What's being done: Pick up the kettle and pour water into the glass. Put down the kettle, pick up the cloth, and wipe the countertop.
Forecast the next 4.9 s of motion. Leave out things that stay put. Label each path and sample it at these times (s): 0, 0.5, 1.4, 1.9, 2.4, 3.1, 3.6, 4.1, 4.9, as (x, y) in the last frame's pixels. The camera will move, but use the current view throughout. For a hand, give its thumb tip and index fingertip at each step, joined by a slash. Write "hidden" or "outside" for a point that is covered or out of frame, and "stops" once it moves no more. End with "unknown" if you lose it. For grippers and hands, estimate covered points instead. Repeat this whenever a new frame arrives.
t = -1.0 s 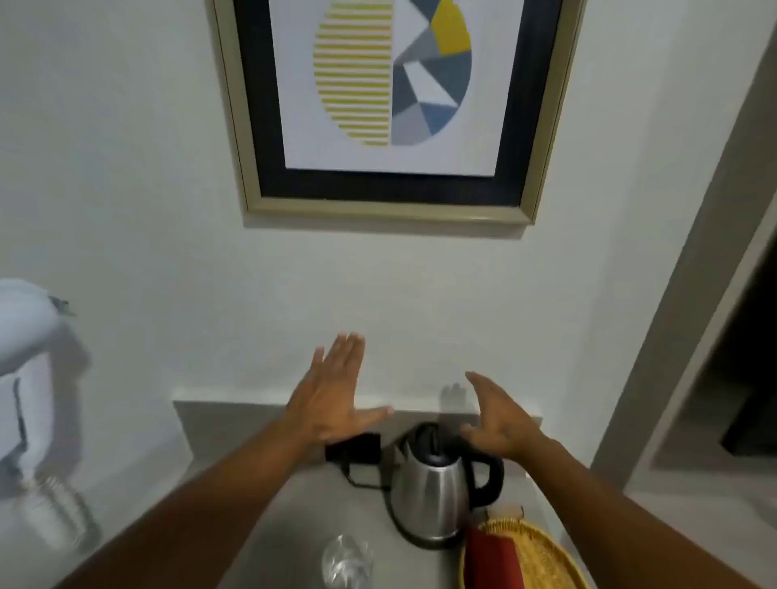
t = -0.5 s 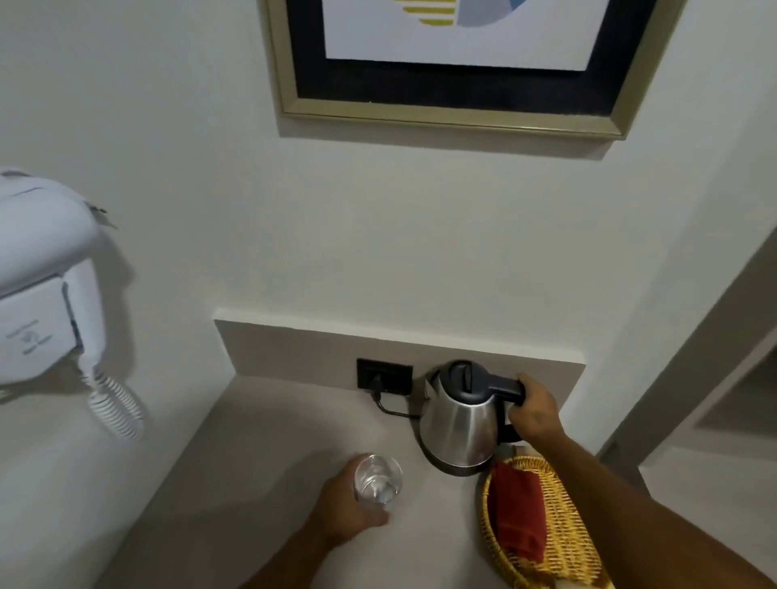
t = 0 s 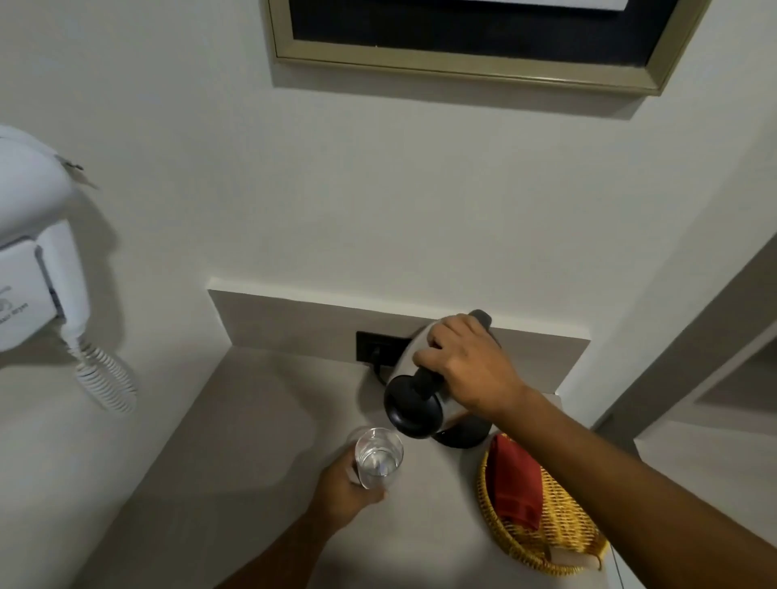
steel electric kettle with black handle: (432, 376) (432, 359) (441, 337) (442, 345) (449, 351) (456, 386) (467, 389) stops
red cloth: (515, 482) (515, 482) (515, 482) (515, 482) (515, 482) (515, 482) (515, 482) (510, 451) (440, 471)
left hand: (381, 501)/(374, 451) (387, 504)/(374, 451) (389, 505)/(376, 454) (387, 506)/(375, 456) (391, 505)/(380, 452) (384, 504)/(375, 461) (387, 506)/(379, 465) (385, 498)/(359, 434) (395, 493)/(385, 435)
right hand: (433, 371)/(424, 363) (418, 354)/(409, 356) (418, 330)/(414, 338) (419, 337)/(415, 345) (427, 343)/(421, 349) (487, 360)/(478, 349) (516, 376)/(507, 359) (495, 454)/(518, 443) (436, 471)/(457, 450)

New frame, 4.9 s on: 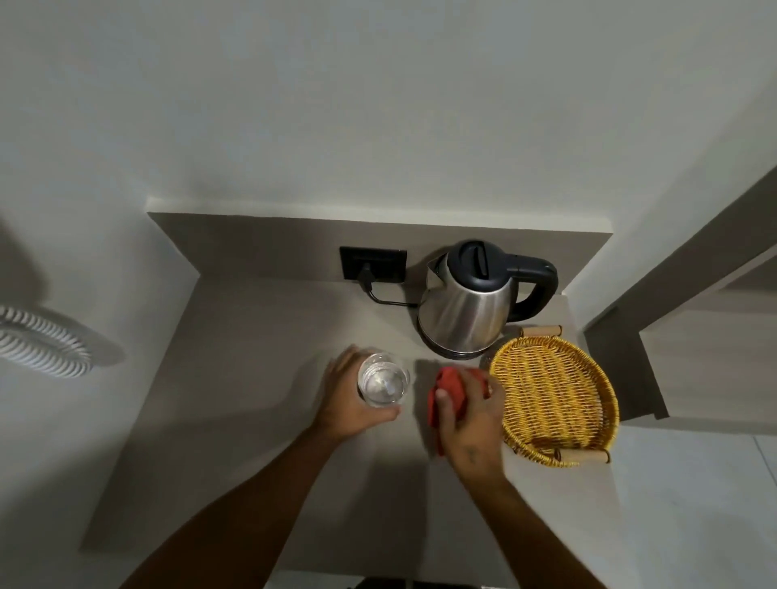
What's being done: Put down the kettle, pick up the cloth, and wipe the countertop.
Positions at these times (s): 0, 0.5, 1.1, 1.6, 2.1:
clear drinking glass: (382, 380) (306, 362) (305, 362) (323, 368) (385, 374)
red cloth: (450, 398) (348, 398) (345, 449) (360, 393) (439, 407)
left hand: (400, 413)/(384, 357) (333, 387)/(295, 341) (332, 385)/(295, 340) (350, 388)/(317, 346) (405, 406)/(385, 355)
right hand: (442, 389)/(462, 365) (341, 410)/(352, 384) (339, 477)/(343, 444) (347, 412)/(352, 384) (425, 404)/(436, 377)

